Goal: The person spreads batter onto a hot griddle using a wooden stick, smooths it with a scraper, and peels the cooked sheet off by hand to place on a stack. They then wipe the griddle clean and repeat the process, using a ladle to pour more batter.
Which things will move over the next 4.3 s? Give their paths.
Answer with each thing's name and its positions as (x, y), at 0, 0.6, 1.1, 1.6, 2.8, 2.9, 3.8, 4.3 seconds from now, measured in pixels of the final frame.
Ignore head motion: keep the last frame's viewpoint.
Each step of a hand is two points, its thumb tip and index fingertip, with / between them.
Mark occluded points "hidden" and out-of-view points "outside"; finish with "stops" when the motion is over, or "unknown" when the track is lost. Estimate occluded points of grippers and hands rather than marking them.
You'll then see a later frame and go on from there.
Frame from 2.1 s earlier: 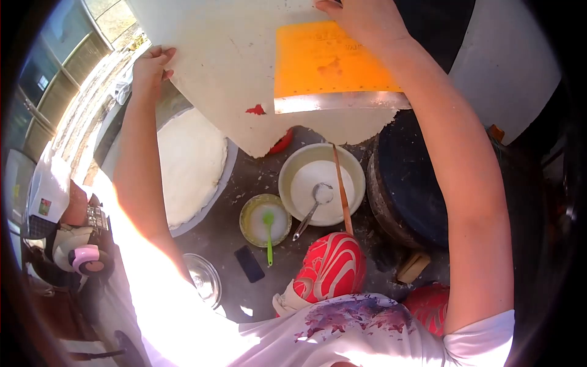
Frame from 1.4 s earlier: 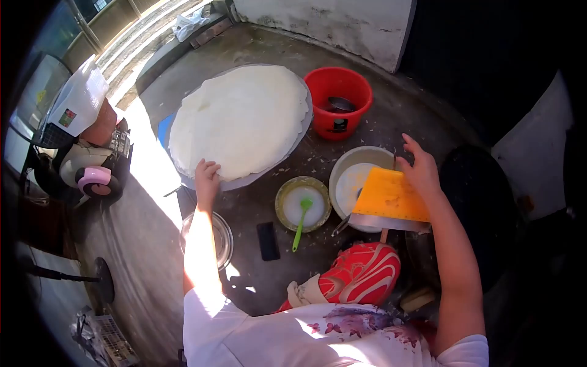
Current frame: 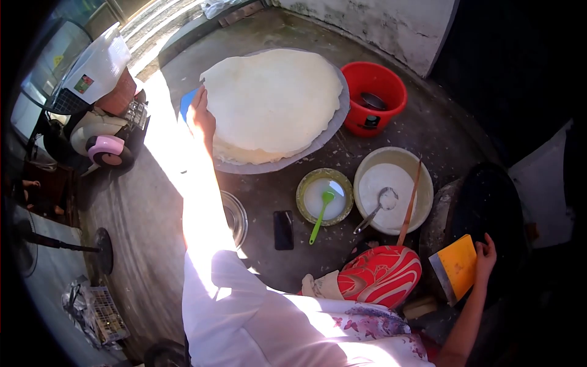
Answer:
orange scraper with metal blade: (456, 267) (453, 266) (459, 222) (364, 122) (295, 121) stops
long wooden spreading stick: (411, 206) (411, 206) (411, 206) (411, 206) (472, 218) (447, 233) (449, 240) (389, 218)
left hand: (204, 108)/(205, 95) (215, 130)/(204, 121) (248, 135)/(235, 125) (343, 147)/(345, 148) (354, 236)/(354, 227) (356, 237)/(356, 228) (352, 238)/(352, 230) (323, 235)/(314, 218)
right hand: (479, 245)/(486, 234) (477, 244)/(479, 239) (473, 221)/(462, 221) (399, 166)/(395, 157) (466, 262)/(475, 244) (460, 265)/(468, 247) (444, 290)/(454, 278) (418, 238)/(414, 229)

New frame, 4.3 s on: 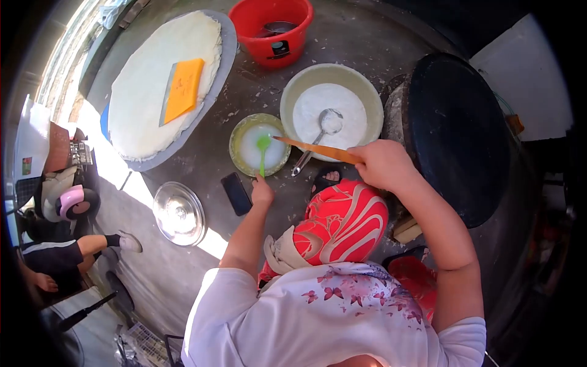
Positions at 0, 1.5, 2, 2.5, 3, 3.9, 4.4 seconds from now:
long wooden spreading stick: (321, 150) (389, 146) (417, 159) (421, 169) (421, 170) (433, 162) (438, 166)
metal ladle: (319, 138) (322, 138) (326, 141) (307, 127) (317, 124) (321, 131) (330, 138)
green silicone brush: (262, 156) (275, 192) stops
left hand: (273, 186)/(258, 173) (314, 139)/(323, 152) (308, 155)/(306, 156) (303, 151)/(297, 154) (301, 144)/(297, 148) (305, 160)/(314, 166) (325, 149)/(333, 150)
right hand: (363, 166)/(356, 155) (427, 207)/(423, 191) (438, 229)/(439, 213) (442, 234)/(444, 217) (440, 235)/(443, 218) (446, 236)/(445, 225) (449, 237)/(444, 229)

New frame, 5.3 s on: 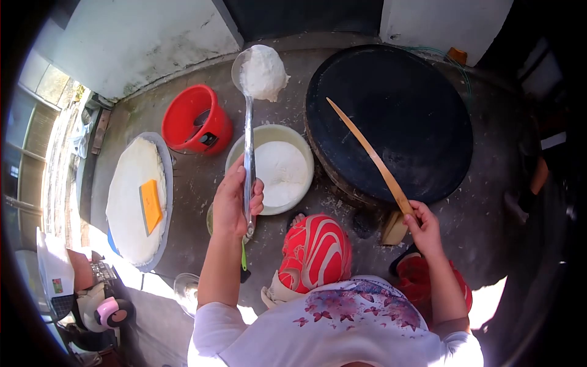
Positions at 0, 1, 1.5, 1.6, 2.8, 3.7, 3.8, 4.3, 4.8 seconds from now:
long wooden spreading stick: (374, 156) (367, 119) (363, 132) (359, 119) (370, 93) (395, 76) (387, 91) (407, 75) (410, 90)
metal ladle: (249, 128) (316, 103) (321, 71) (323, 60) (275, 182) stops
left hand: (241, 169)/(249, 153) (321, 139)/(310, 125) (313, 86)/(325, 80) (314, 74)/(330, 65) (272, 199)/(279, 191) stops
right hand: (406, 216)/(407, 202) (400, 165)/(397, 148) (408, 174)/(401, 156) (400, 159)/(392, 142) (388, 134)/(387, 116) (410, 116)/(411, 99) (395, 131)/(400, 113) (416, 113)/(420, 98) (409, 128)/(419, 112)

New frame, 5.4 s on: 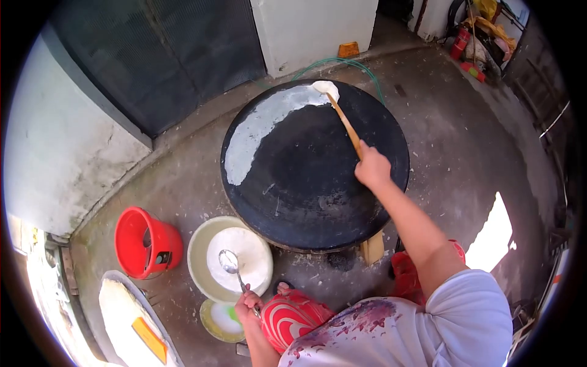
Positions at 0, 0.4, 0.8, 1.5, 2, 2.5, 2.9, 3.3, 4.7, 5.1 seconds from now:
long wooden spreading stick: (346, 121) (357, 115) (378, 108) (352, 127) (337, 136) (336, 143) (310, 163) (308, 180) (280, 214) (264, 231)
metal ladle: (238, 276) (233, 280) (217, 283) (240, 276) (237, 278) (235, 279) (234, 281) (232, 283) (226, 297) (223, 300)
left hand: (243, 291)/(246, 286) (239, 295)/(242, 289) (225, 302)/(227, 292) (249, 294)/(252, 285) (245, 296)/(250, 287) (242, 297)/(248, 288) unknown
right hand: (360, 163)/(361, 139) (375, 157)/(376, 137) (394, 136)/(391, 127) (369, 144)/(362, 141) (363, 153)/(358, 148) (361, 166)/(357, 159) (337, 173)/(331, 166) (338, 191)/(331, 184) (321, 264)/(322, 253) (284, 272)/(282, 245)

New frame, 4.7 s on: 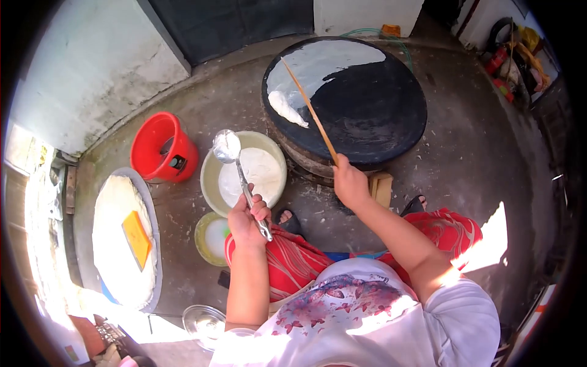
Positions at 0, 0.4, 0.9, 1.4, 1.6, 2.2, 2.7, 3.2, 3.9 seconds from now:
long wooden spreading stick: (312, 112) (293, 127) (286, 140) (305, 143) (316, 155) (345, 159) (360, 163) (359, 169) (397, 148)
metal ladle: (241, 176) (237, 179) (231, 183) (233, 185) (233, 184) (239, 188) (246, 185) (258, 177) (274, 164)
left hand: (243, 195)/(250, 186) (239, 199)/(246, 188) (234, 202)/(242, 191) (235, 201)/(241, 192) (237, 201)/(244, 193) (242, 199)/(248, 193) (245, 195)/(253, 190) (257, 188)/(264, 184) (270, 177)/(282, 170)
right hand: (337, 170)/(340, 159) (300, 173)/(305, 145) (291, 185)/(298, 155) (302, 183)/(309, 155) (313, 203)/(325, 173) (342, 201)/(352, 171) (363, 210)/(366, 181) (377, 204)/(374, 186) (412, 183)/(411, 167)

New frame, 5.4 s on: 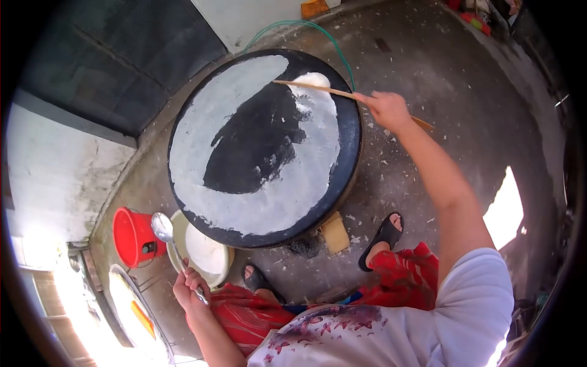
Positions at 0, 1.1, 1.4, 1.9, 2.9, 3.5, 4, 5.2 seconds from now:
long wooden spreading stick: (332, 91) (315, 101) (284, 113) (283, 110) (259, 153) (235, 185) (224, 214) (287, 163)
metal ladle: (176, 251) (174, 255) (173, 264) (171, 272) (168, 277) (168, 278) (170, 279) (173, 279)
left hand: (182, 269)/(184, 259) (180, 276)/(184, 265) (178, 282)/(181, 272) (178, 287)/(179, 279) (176, 292)/(178, 284) stops
right hand: (374, 107)/(359, 99) (336, 110)/(330, 104) (312, 128)/(305, 122) (296, 134)/(293, 128) (295, 164)/(291, 159) (279, 215)/(261, 197) (267, 241)/(251, 226) (319, 197)/(312, 180)

